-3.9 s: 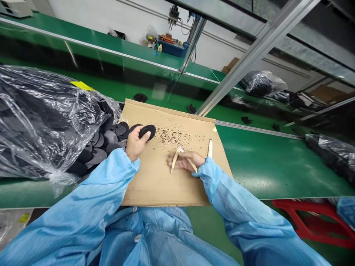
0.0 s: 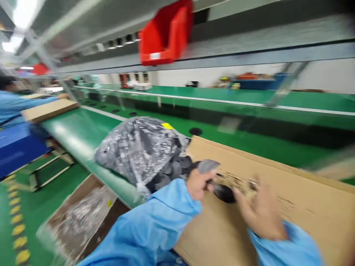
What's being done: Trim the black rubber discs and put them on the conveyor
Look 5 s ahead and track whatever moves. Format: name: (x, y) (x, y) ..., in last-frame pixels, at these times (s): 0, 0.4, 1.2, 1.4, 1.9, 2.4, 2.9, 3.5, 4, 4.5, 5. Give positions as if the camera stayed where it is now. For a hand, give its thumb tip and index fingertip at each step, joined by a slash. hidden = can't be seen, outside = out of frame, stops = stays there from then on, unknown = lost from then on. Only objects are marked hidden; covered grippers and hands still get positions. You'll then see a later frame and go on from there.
cream-handled cutters: (254, 188) (233, 191) (232, 188) (242, 190) (234, 192) (222, 194) (220, 195) (245, 190) (227, 191) (269, 194) (261, 195)
black notched rubber disc: (208, 166) (210, 170) (210, 171) (210, 170) (212, 177) (209, 181) (212, 183) (218, 178) (215, 169) (217, 174) (220, 180)
black round rubber disc: (224, 194) (224, 194) (224, 194) (224, 194) (224, 194) (224, 194) (224, 194) (224, 194) (220, 193) (237, 188) (233, 188)
left hand: (220, 172)/(217, 174) (220, 170)/(215, 176) (217, 169)/(213, 177) (215, 170)/(214, 174) (216, 171)/(214, 168) (217, 173)/(218, 173) (221, 174)/(219, 175) (223, 174)/(217, 169) (218, 173)/(209, 166) (229, 181)/(221, 175) (231, 187)/(230, 178)
right hand: (232, 187)/(243, 170) (232, 193)/(233, 182) (236, 191)/(232, 182) (236, 189)/(235, 181) (231, 194)/(228, 182) (223, 198)/(220, 183) (226, 203)/(219, 189) (235, 191)/(232, 189) (226, 198)/(227, 187) (247, 189)/(251, 184) (241, 190)/(244, 185)

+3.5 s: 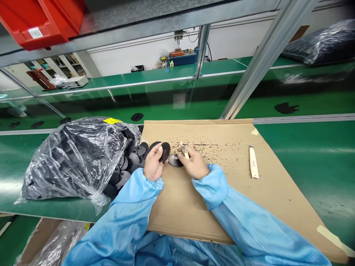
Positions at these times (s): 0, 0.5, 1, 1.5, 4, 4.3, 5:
cream-handled cutters: (184, 151) (177, 157) (196, 146) (192, 150) hidden hidden (182, 164)
black notched rubber disc: (164, 151) (157, 146) (159, 149) (163, 152) (156, 162) (153, 164) (165, 158)
black round rubber disc: (175, 160) (174, 161) (179, 152) (176, 154) (165, 156) (162, 162) (168, 160)
left hand: (165, 147)/(163, 144) (161, 147)/(155, 144) (169, 151)/(166, 147) (172, 154)/(172, 147) (172, 156)/(172, 150) (170, 154)/(173, 155) (171, 154)/(174, 153)
right hand: (178, 155)/(177, 154) (178, 163)/(176, 154) (182, 150)/(186, 144) (180, 153)/(183, 147) unknown

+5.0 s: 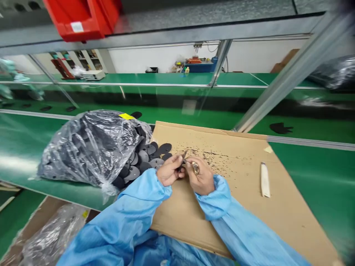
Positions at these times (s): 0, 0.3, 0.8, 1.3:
cream-handled cutters: (195, 168) (198, 162) (198, 160) (199, 159)
black notched rubber disc: (183, 160) (178, 156) (172, 107) (162, 107)
black round rubber disc: (184, 162) (181, 157) (173, 107) (162, 107)
left hand: (184, 157)/(185, 156) (180, 154)/(179, 147) (169, 117)/(169, 104) (177, 161)/(174, 152)
right hand: (188, 163)/(185, 161) (192, 160)/(192, 155) (193, 157)/(192, 155) (193, 156)/(193, 153)

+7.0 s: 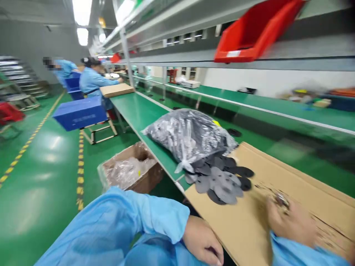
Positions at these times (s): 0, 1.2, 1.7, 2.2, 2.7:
cream-handled cutters: (281, 201) hidden (288, 210) (287, 211) (293, 217)
black round rubber disc: hidden hidden hidden (259, 206) (266, 209)
left hand: (217, 265)/(214, 265) (247, 200)/(244, 197) (211, 193)/(214, 171) (241, 186)/(240, 171) (262, 192)/(259, 181)

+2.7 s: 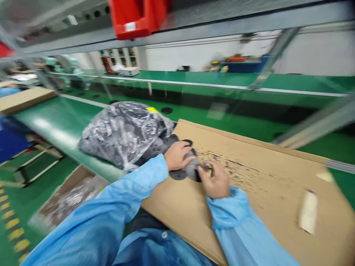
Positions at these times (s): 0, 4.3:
left hand: (191, 159)/(189, 149) (187, 150)/(182, 139)

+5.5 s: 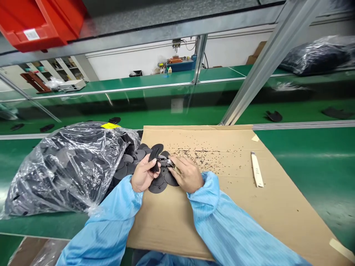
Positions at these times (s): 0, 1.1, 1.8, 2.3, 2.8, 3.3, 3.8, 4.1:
cream-handled cutters: (171, 163) (185, 160) (164, 171) (162, 173) (163, 173) (162, 173) (187, 158) (173, 169)
black notched rubber disc: (155, 157) (154, 155) (150, 168) (152, 170) (153, 169) (155, 169) (159, 159) (152, 154)
left hand: (158, 159)/(156, 157) (158, 158)/(154, 151) (154, 157)/(155, 154) (156, 158)/(158, 157) (157, 158)/(159, 157) (157, 158)/(159, 157) (155, 157)/(155, 152) (151, 155)/(148, 154)
right hand: (171, 167)/(168, 157) (179, 160)/(175, 151) (167, 176)/(161, 163) (167, 178)/(159, 166) (169, 175)/(161, 167) (169, 178)/(161, 168) (180, 161)/(180, 153) (173, 176)/(172, 170)

